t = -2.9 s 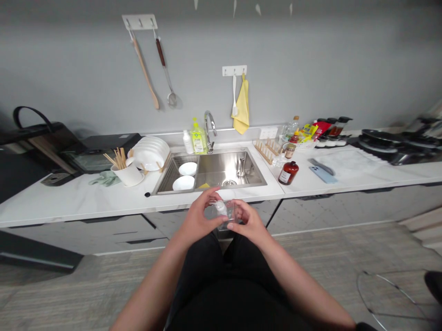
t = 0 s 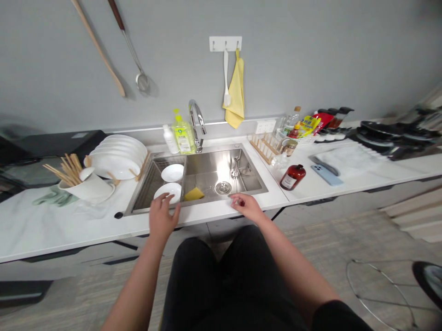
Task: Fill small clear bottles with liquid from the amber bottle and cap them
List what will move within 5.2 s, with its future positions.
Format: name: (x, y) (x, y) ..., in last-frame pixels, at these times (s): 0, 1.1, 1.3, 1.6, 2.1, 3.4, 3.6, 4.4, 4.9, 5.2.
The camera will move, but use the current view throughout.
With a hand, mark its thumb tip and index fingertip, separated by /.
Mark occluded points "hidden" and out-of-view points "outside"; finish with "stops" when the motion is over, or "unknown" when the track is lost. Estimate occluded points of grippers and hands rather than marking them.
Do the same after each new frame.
small clear square bottle: (278, 166) (279, 161) (279, 153) (266, 151) (222, 225) (218, 244) (218, 247) (221, 250) (225, 238) (226, 244)
white pump cap: hidden hidden hidden hidden (224, 206) (216, 231) (215, 236) (218, 237) (220, 227) (222, 235)
left hand: (177, 204)/(173, 195) (191, 201)/(189, 198) (191, 201)/(189, 198) (192, 202)/(189, 195) (232, 234)/(220, 206) (227, 239)/(218, 222) (226, 245)/(217, 214) (225, 251)/(217, 214) (229, 236)/(218, 207) (232, 244)/(221, 211)
right hand: (230, 206)/(230, 200) (277, 153)/(278, 152) (281, 147)/(281, 144) (272, 141)/(269, 138) (231, 213)/(225, 216) (215, 266)/(218, 227) (213, 269)/(216, 228) (215, 271)/(218, 227) (219, 258)/(221, 223) (220, 261)/(221, 226)

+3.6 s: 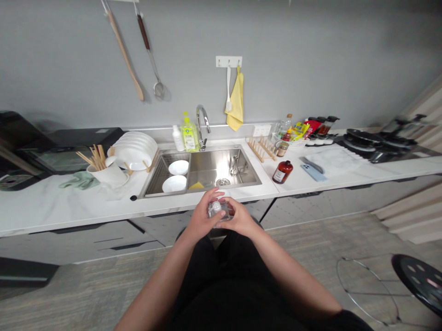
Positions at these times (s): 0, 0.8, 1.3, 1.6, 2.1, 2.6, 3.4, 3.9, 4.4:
white pump cap: (216, 205) (219, 206) (225, 199) (227, 204) (222, 204) (214, 191) (212, 191) (205, 196) (156, 199)
left hand: (224, 210)/(219, 190) (224, 213)/(218, 189) (227, 207)/(219, 187) (229, 212)/(222, 188) (225, 213)/(219, 190) (218, 199)/(209, 184) (214, 196)/(207, 186) (209, 201)/(203, 190) (157, 204)/(151, 202)

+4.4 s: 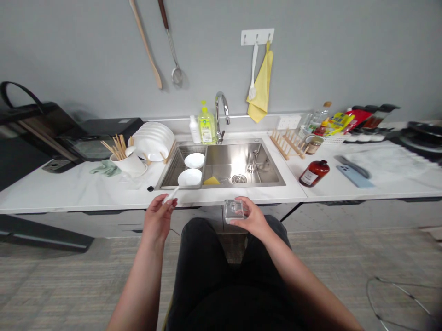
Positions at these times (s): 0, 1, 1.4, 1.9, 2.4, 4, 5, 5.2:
small clear square bottle: (234, 211) (239, 208) (238, 209) (242, 215) (237, 209) (203, 180) (222, 146) (223, 149)
white pump cap: (170, 196) (138, 192) (136, 194) (146, 189) (146, 189) hidden hidden hidden
amber bottle with white label: (314, 173) (314, 173) (314, 173) (314, 173) (314, 173) (302, 164) (237, 156) (237, 158)
left hand: (171, 200)/(166, 196) (144, 189)/(137, 192) (143, 191)/(131, 190) (190, 210)/(182, 199) (239, 221)/(233, 198) (208, 188)/(200, 175) (224, 152)/(220, 143) (225, 154)/(220, 145)
right hand: (229, 222)/(235, 201) (234, 219)/(240, 200) (233, 221)/(239, 201) (238, 228)/(242, 206) (234, 221)/(237, 200) (289, 168)/(299, 155) (235, 163)/(234, 153) (235, 164)/(234, 154)

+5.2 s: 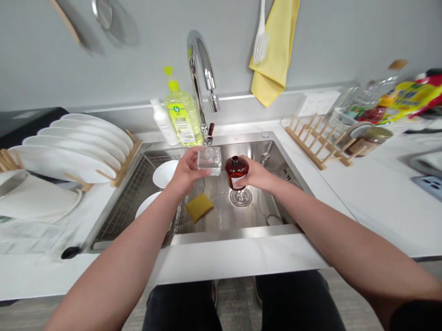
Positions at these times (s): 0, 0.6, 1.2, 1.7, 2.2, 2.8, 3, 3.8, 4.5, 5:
small clear square bottle: (209, 160) (211, 165) (212, 169) stops
left hand: (213, 172)/(205, 152) (214, 177)/(207, 155) (214, 180)/(210, 157) (216, 182)/(212, 158) stops
right hand: (234, 185)/(232, 164) (231, 189)/(229, 167) (232, 190)/(230, 169) (233, 190)/(230, 171) (233, 191)/(230, 172) stops

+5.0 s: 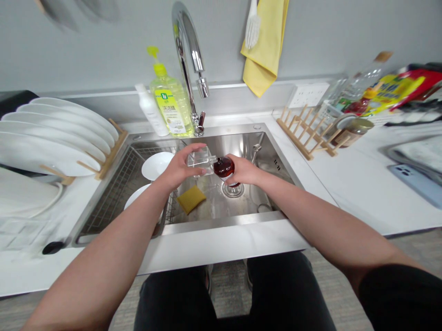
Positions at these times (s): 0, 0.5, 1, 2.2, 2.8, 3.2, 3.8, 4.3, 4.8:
left hand: (207, 173)/(205, 146) (207, 173)/(205, 147) (206, 173)/(205, 147) (208, 175)/(207, 149) (208, 174)/(200, 146) (208, 172)/(197, 150) (208, 172)/(199, 150) (207, 170)/(201, 141) (206, 171)/(200, 139)

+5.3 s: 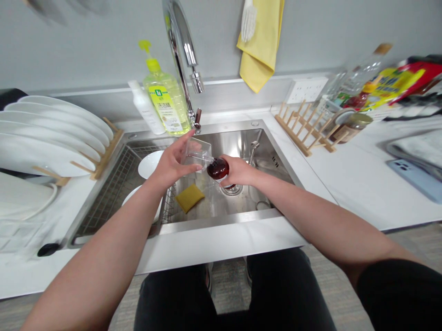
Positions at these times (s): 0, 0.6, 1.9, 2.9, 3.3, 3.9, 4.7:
small clear square bottle: (197, 154) (197, 154) (197, 150) (201, 142) (203, 140) (208, 135) (210, 134)
left hand: (204, 170)/(194, 132) (203, 171)/(189, 141) (205, 169)/(194, 130) (210, 165)/(198, 120) (212, 162)/(205, 119) (216, 159)/(215, 116) (215, 155)/(220, 113)
right hand: (221, 186)/(216, 166) (221, 186)/(216, 167) (215, 187)/(212, 166) (212, 185)/(211, 162) (211, 184)/(212, 161) stops

